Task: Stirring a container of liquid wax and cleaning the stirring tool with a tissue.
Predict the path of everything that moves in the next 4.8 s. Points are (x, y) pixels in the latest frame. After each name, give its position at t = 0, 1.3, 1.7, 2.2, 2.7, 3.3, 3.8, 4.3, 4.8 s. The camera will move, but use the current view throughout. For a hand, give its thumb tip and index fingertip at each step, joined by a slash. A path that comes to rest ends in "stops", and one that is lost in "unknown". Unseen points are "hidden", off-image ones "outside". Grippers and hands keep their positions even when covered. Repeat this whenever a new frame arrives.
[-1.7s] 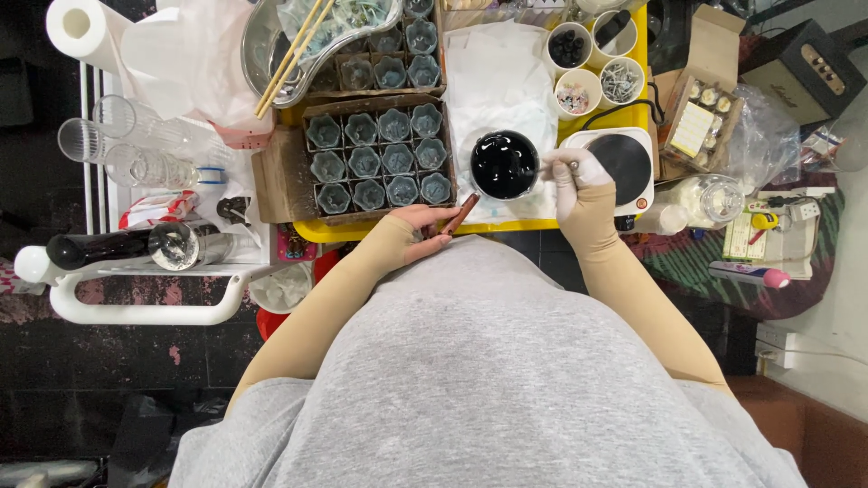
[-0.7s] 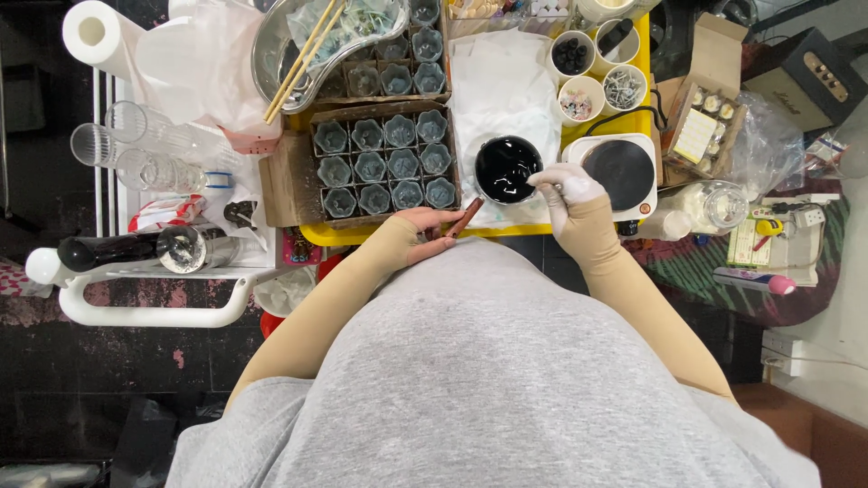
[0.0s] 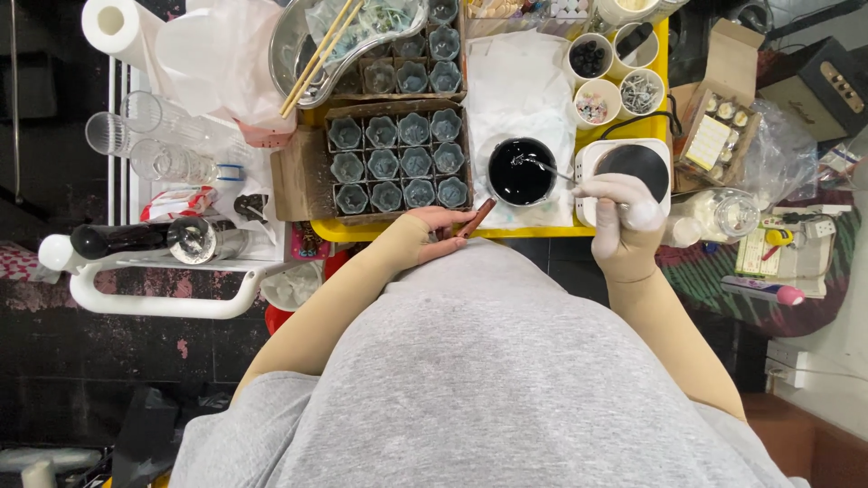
long thin metal stirring spoon: (564, 176) (388, 133) (366, 132) (381, 123) (386, 113) (506, 140) (553, 227) (552, 222) (549, 220)
left hand: (463, 247)/(477, 216) (473, 261)/(471, 244) (466, 254)/(466, 241) (470, 248)/(455, 244) (468, 248)/(468, 234) (473, 255)/(493, 210) stops
right hand: (598, 189)/(587, 186) (391, 127)/(380, 127) (358, 132)/(354, 131) (381, 116)/(376, 119) (408, 89)/(395, 92) (565, 139)/(549, 130) (574, 236)/(567, 230) (571, 230)/(566, 223) (563, 222)/(558, 218)

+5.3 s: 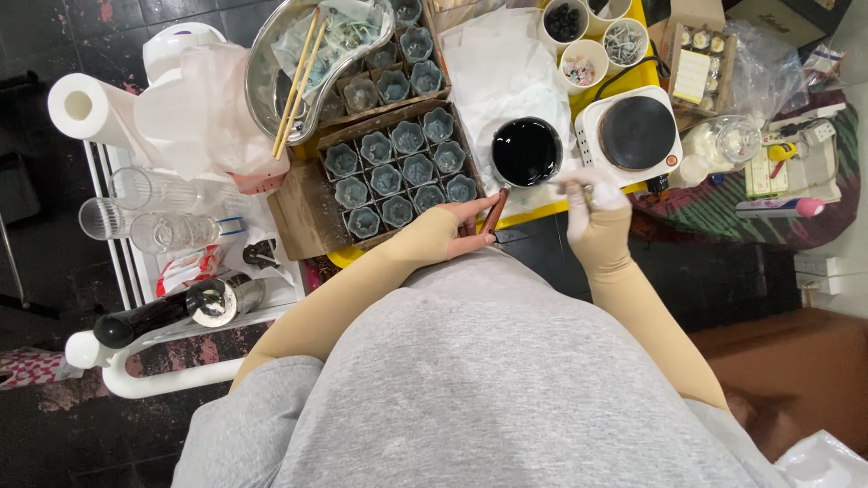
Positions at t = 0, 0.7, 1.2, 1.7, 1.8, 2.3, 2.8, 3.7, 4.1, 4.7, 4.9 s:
long thin metal stirring spoon: (556, 183) (579, 167) (566, 169) (475, 144) (426, 154) (376, 173) (385, 165) (525, 131) (579, 178) (597, 163) (615, 157)
left hand: (492, 243)/(500, 197) (495, 244)/(504, 196) (494, 246)/(503, 198) (495, 245)/(502, 197) (493, 243)/(495, 220) (479, 236)/(486, 205) (484, 233)/(493, 201) (496, 243)/(505, 191) stops
right hand: (566, 181)/(561, 179) (603, 173)/(595, 170) (591, 172)/(583, 168) (512, 142)/(498, 141) (456, 145)/(443, 143) (369, 176)/(363, 173) (381, 165)/(376, 168) (605, 119)/(591, 113) (614, 186)/(609, 179) (662, 173)/(649, 163) (691, 173)/(678, 163)

